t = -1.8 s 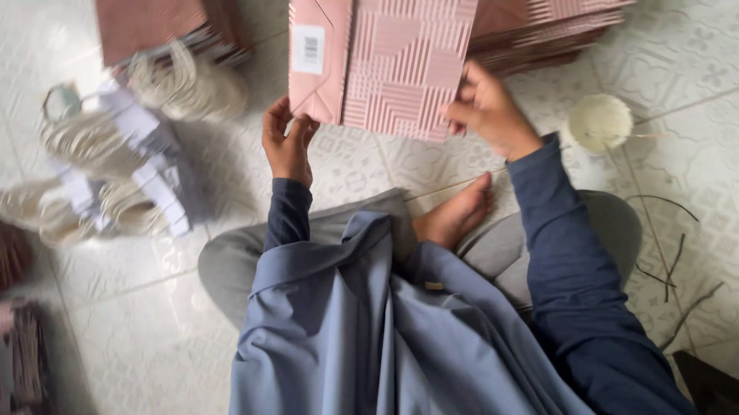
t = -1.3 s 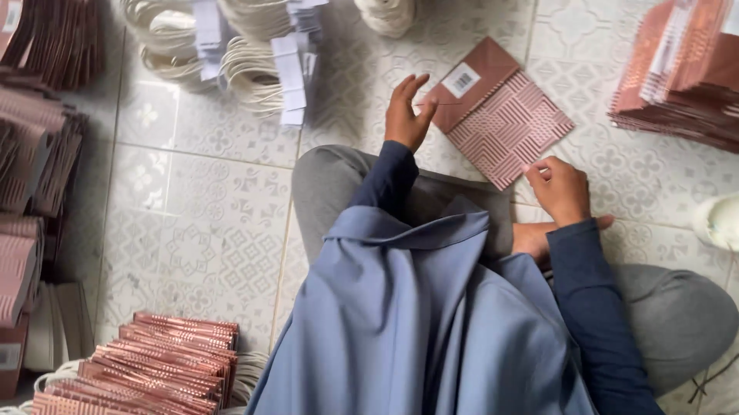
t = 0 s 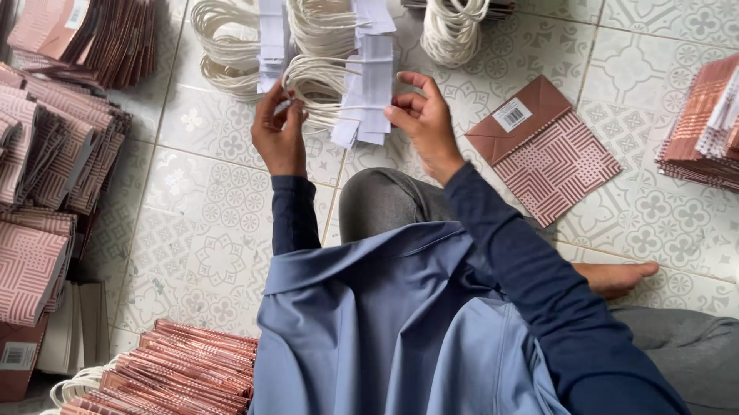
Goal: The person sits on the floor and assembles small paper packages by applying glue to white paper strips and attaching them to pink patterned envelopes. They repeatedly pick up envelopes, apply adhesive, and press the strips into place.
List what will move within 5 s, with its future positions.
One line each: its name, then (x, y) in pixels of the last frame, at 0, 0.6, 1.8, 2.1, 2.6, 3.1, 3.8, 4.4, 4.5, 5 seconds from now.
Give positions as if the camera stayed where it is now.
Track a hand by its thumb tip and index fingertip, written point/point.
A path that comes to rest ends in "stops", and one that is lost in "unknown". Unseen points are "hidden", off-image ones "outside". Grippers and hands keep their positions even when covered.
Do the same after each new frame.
white cord handle with paper strip: (352, 101) outside outside outside outside outside outside outside stops
white cord handle with paper strip: hidden (700, 207) (697, 191) (694, 189) (691, 188) (691, 189) (666, 199) (661, 204) (663, 203) (696, 220)
left hand: (299, 102)/(285, 80) (622, 183)/(625, 173) (638, 213)/(692, 193) (636, 216)/(681, 187) (635, 214)/(672, 190) (635, 214)/(670, 193) (670, 255)/(711, 223) (635, 218)/(668, 190) (636, 217)/(668, 187) (676, 208)/(704, 214)
right hand: (388, 110)/(402, 81) (701, 252)/(719, 226) outside outside outside outside outside outside outside outside

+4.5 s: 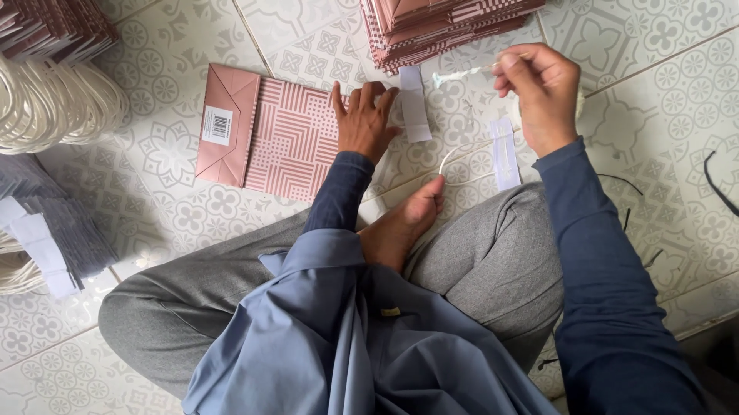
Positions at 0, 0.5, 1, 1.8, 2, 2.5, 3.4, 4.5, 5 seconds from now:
white cord handle with paper strip: (405, 105) (409, 124) (402, 145) (409, 134) (409, 132) (409, 134) (409, 133) (420, 129) (414, 137)
thin glue applicator stick: (473, 71) (491, 52) (467, 85) (437, 106) (431, 153) (436, 125) (443, 135) (592, 108) (592, 108)
left hand: (398, 132)/(393, 89) (388, 124)/(408, 116) (375, 172)/(399, 127) (407, 145)/(402, 104) (407, 144)/(402, 104) (408, 145)/(403, 105) (408, 144)/(404, 105) (418, 153)/(400, 111) (389, 185)/(373, 147)
right hand: (504, 58)/(499, 59) (535, 45)/(530, 44) (495, 69)/(490, 72) (450, 107)/(442, 110) (445, 161)/(433, 164) (450, 117)/(442, 113) (462, 126)/(456, 120) (616, 126)/(668, 93) (415, 144)/(414, 134)

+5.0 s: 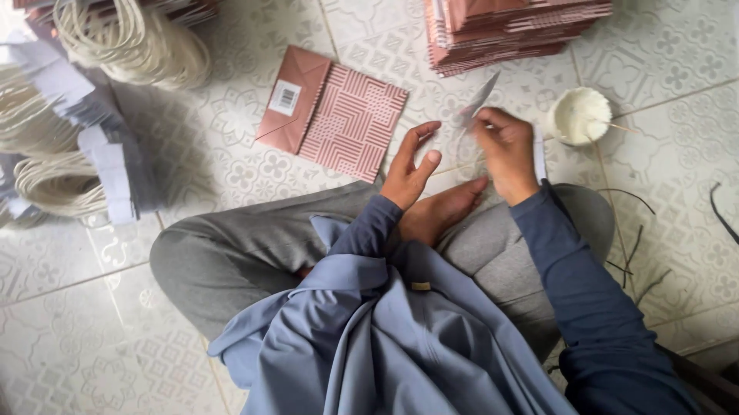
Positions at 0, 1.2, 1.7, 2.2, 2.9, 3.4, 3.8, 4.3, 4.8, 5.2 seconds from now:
pink patterned paper bag: (333, 114) (326, 99) stops
white cord handle with paper strip: (469, 113) (395, 126) (393, 143) (395, 140) (396, 140) (397, 141) (400, 140) (404, 140) (410, 136) (409, 143)
left hand: (439, 154)/(429, 122) (355, 128)/(346, 99) (368, 136)/(360, 107) (373, 142)/(367, 110) (373, 142)/(368, 111) (374, 143)/(373, 112) (381, 145)/(380, 116) (392, 110)/(393, 90) (400, 106)/(402, 78) (400, 107)/(397, 75)
right hand: (469, 119)/(469, 111) (414, 117)/(413, 109) (402, 120)/(397, 116) (404, 118)/(402, 118) (407, 118)/(403, 120) (408, 118)/(402, 120) (408, 118)/(402, 121) (415, 115)/(404, 117) (420, 102)/(406, 94) (402, 90)/(405, 81)

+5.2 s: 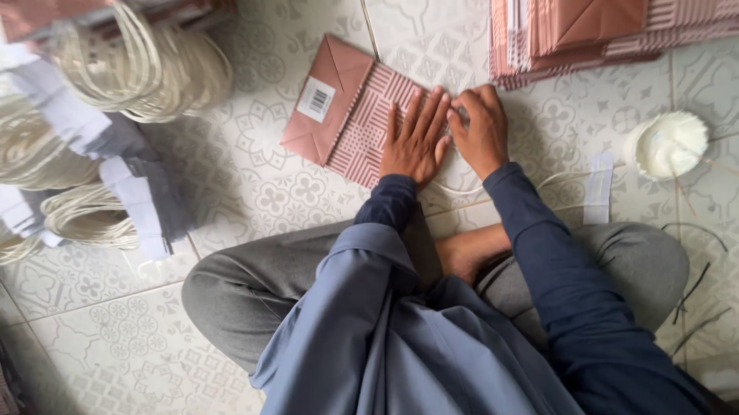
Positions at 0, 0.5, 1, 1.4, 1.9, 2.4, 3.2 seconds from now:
pink patterned paper bag: (365, 115) (372, 90) (368, 118) (372, 107) (367, 110) stops
white cord handle with paper strip: (584, 188) (584, 188) (584, 188) (569, 194) (582, 152) (454, 176) (440, 163)
white cord handle with paper strip: (455, 171) (460, 174) (466, 179) (466, 179) (466, 179) (431, 160) (434, 161)
left hand: (451, 138)/(449, 98) (381, 126)/(374, 93) (382, 190)/(348, 167) (426, 172)/(435, 157) (417, 155)/(409, 128) (396, 165)/(402, 132) (396, 168)/(401, 136)
right hand: (453, 111)/(457, 103) (462, 112)/(460, 101) (442, 234)/(437, 221) (565, 173)/(567, 173) (608, 195)/(630, 175) (489, 177)/(483, 168) (458, 145)/(450, 142)

